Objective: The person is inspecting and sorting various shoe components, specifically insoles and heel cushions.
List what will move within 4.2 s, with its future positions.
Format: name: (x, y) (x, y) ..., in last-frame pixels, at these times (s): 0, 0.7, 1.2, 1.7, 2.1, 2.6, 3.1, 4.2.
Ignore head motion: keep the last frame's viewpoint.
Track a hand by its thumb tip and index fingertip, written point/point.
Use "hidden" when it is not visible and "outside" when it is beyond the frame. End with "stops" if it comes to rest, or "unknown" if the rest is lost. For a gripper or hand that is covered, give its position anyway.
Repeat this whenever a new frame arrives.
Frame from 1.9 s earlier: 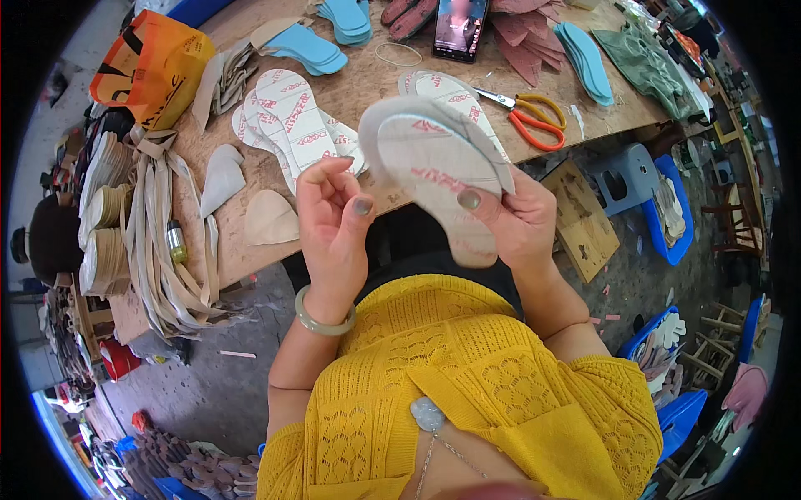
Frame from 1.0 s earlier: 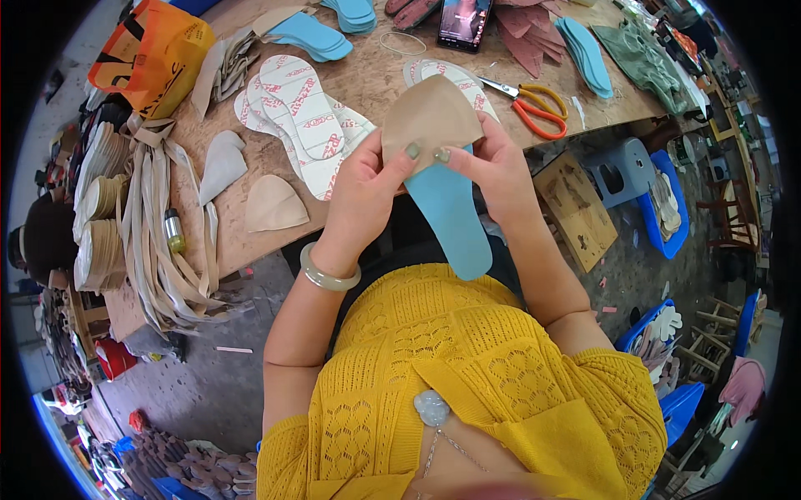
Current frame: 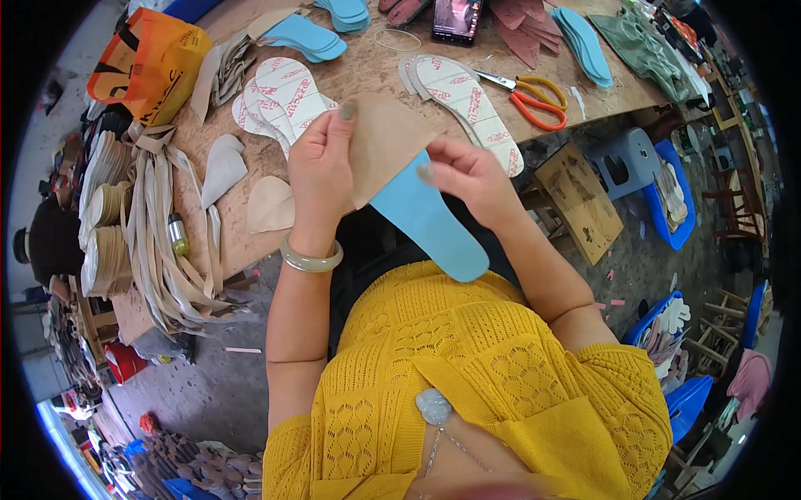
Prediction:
blue and white insole with tan toe cap: (411, 185) (459, 100) (467, 104) stops
tan half-round toe piece: (269, 206) (269, 206) (279, 207) (253, 209) (282, 176) (313, 166) (329, 178) (304, 151)
left hand: (347, 108)/(361, 126) (238, 180)/(233, 161) (271, 206)/(250, 200) (244, 202)/(233, 193) (218, 199)/(219, 179) (317, 212)/(294, 170) (326, 220)/(308, 175) (301, 169)/(314, 150)
right hand: (425, 173)/(409, 152) (446, 137)/(449, 94) (291, 122)/(300, 85) (282, 144)/(269, 110) (279, 182)/(265, 166) (316, 219)/(319, 190) (327, 196)/(321, 197) (364, 159)/(354, 155)

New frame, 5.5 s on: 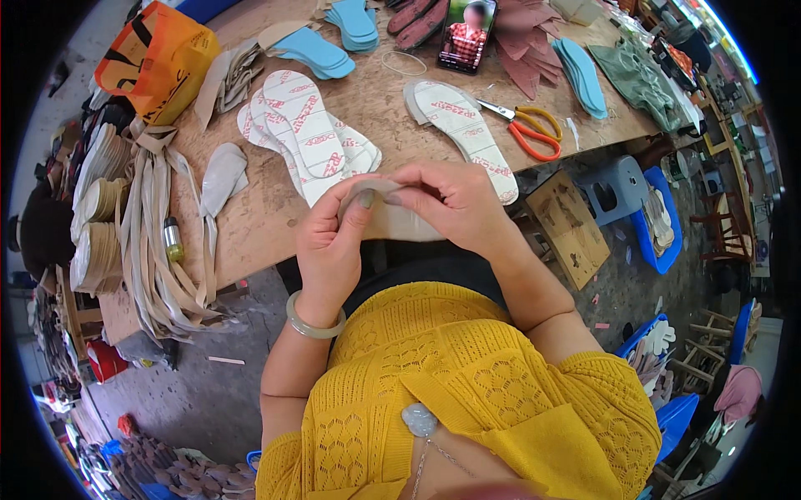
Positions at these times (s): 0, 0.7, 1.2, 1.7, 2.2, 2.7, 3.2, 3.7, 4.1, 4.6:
tan half-round toe piece: (388, 210) (405, 170) (410, 174) (413, 175) (408, 177) (404, 186) (384, 199) (396, 206) (283, 187) (328, 201)
clear backing film: hidden hidden hidden hidden hidden hidden (392, 214) (414, 230) (454, 233) hidden
left hand: (371, 203)/(370, 175) (389, 203)/(396, 144) (396, 211)/(397, 152) (401, 203)/(407, 157) (389, 205)/(404, 159) (397, 213)/(406, 169) (359, 187)/(381, 164) (383, 208)/(410, 182) (257, 196)/(266, 170) (308, 207)/(318, 192)
right hand: (398, 196)/(396, 179) (413, 195)/(405, 184) (416, 196)/(409, 193) (416, 187)/(407, 185) (420, 180)/(405, 176) (420, 183)/(405, 184) (412, 205)/(399, 211) (426, 214)/(419, 232) (474, 230)/(483, 240) (301, 126)/(326, 81)

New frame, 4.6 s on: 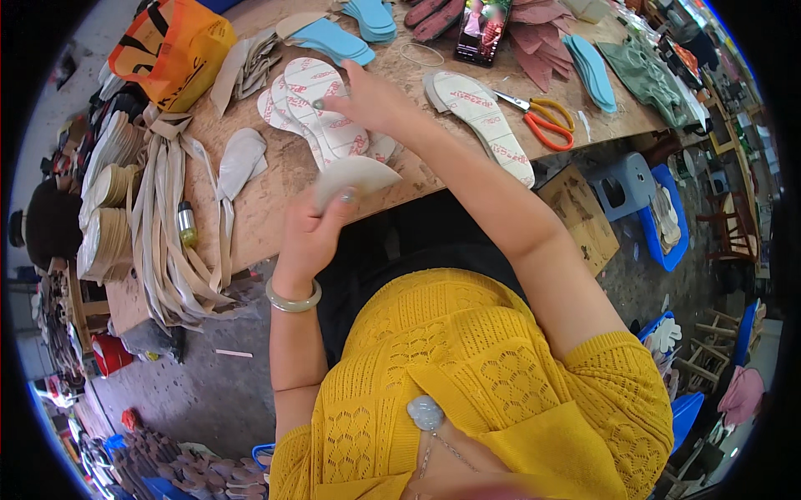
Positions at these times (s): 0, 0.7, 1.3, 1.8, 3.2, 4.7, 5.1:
tan half-round toe piece: (353, 180) (384, 183) (378, 153) (408, 169) (376, 148) (438, 91) (438, 91)
white insole with red print: (320, 105) (301, 87) (533, 78) (438, 125) (436, 184) (492, 120) (492, 120)
left hand: (334, 185)/(342, 172) (382, 194)/(385, 179) (350, 131)/(371, 106) (385, 129)/(416, 113) (363, 132)/(396, 104) (301, 181)/(296, 162) (224, 142)/(217, 128)
right hand: (324, 110)/(348, 69) (302, 100)/(312, 57) (545, 84)/(533, 61) (467, 128)/(448, 106) (461, 193)/(448, 175) (391, 194)/(373, 138) (372, 197)/(345, 159)

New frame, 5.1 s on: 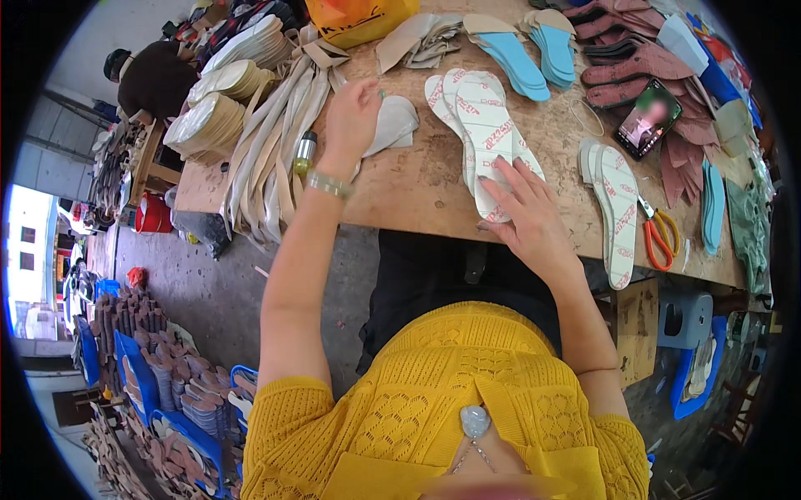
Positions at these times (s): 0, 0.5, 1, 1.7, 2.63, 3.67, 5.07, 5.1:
grey-beige half-round toe piece: (400, 40) (387, 39) (477, 192) (379, 132) stops
tan half-round toe piece: hidden hidden hidden hidden (406, 12) (563, 230) (561, 237) (560, 237)
left hand: (376, 101)/(374, 84) (382, 53)/(384, 43) (456, 198)/(461, 163) (351, 132)/(342, 112) (408, 25)/(403, 18) (543, 249)/(565, 214) (550, 246)/(568, 227) (549, 244)/(567, 228)
right hand: (493, 226)/(490, 182) (485, 236)/(488, 187) (511, 195)/(510, 158) (525, 198)/(521, 176) (525, 210)/(528, 199) (559, 244)/(551, 233) (551, 253)/(546, 248) (550, 253)/(545, 248)

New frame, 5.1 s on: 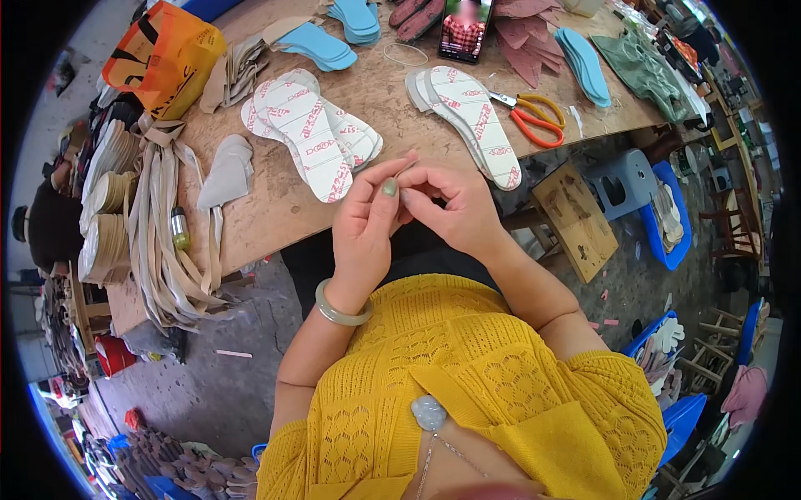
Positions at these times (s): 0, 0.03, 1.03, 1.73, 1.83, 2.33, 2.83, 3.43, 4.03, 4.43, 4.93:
tan half-round toe piece: (405, 172) (405, 173) (401, 186) (389, 187) (385, 187) (374, 190) (448, 206) (445, 208) (392, 151) (365, 201) (334, 260)
clear backing film: hidden hidden hidden (401, 193) (399, 194) (416, 210) (466, 213) (450, 232) hidden hidden hidden
left hand: (394, 187)/(408, 159) (391, 185)/(406, 161) (393, 183)/(397, 177) (362, 168)/(395, 152) (367, 173)/(395, 153) (337, 171)/(360, 160) (437, 205)/(450, 183) (423, 198)/(442, 186) (376, 138)/(386, 129) (345, 200)/(348, 179) (284, 208)/(398, 170)
right hand: (406, 193)/(399, 191) (406, 194)/(399, 191) (410, 190)/(404, 185) (418, 200)/(418, 199) (419, 202)/(416, 203) (448, 226)/(448, 242) (443, 237)/(428, 215) (460, 222)/(453, 222) (483, 184)/(485, 152) (384, 188)/(380, 171) (356, 243)/(338, 235)

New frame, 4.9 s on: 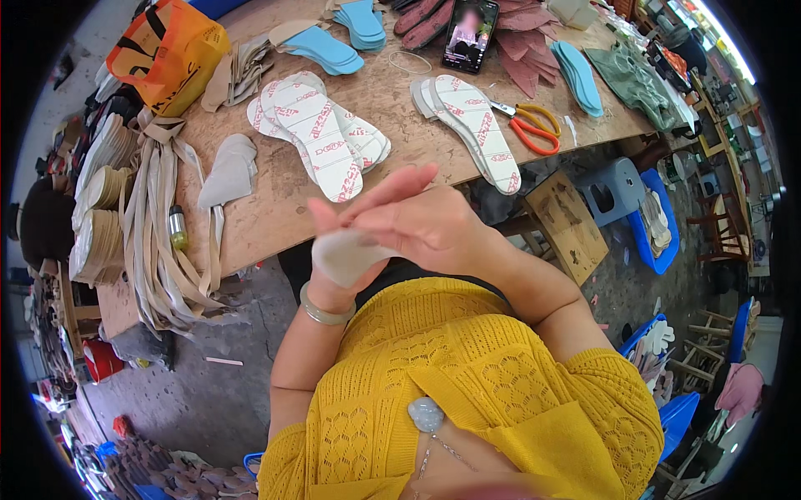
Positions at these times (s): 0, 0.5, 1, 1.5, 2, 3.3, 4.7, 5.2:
tan half-round toe piece: (350, 255) (335, 222) (307, 233) (299, 208) (384, 154) (372, 146) (380, 141) hidden
white insole with red print: (319, 140) (319, 140) (321, 124) (360, 190) (490, 113) (422, 181) stops
left hand: (304, 201)/(412, 170) (302, 225)/(325, 202) (272, 225)/(300, 197) (260, 200)/(289, 172) (355, 139)/(377, 112) (344, 141)/(388, 100) (354, 127)/(386, 96) unknown
right hand: (372, 239)/(355, 230) (358, 199)/(349, 175) (350, 169)/(332, 144) (442, 276)/(420, 235) (485, 184)/(504, 128) (441, 247)/(453, 196) (437, 232)/(451, 175) (433, 232)/(445, 175)

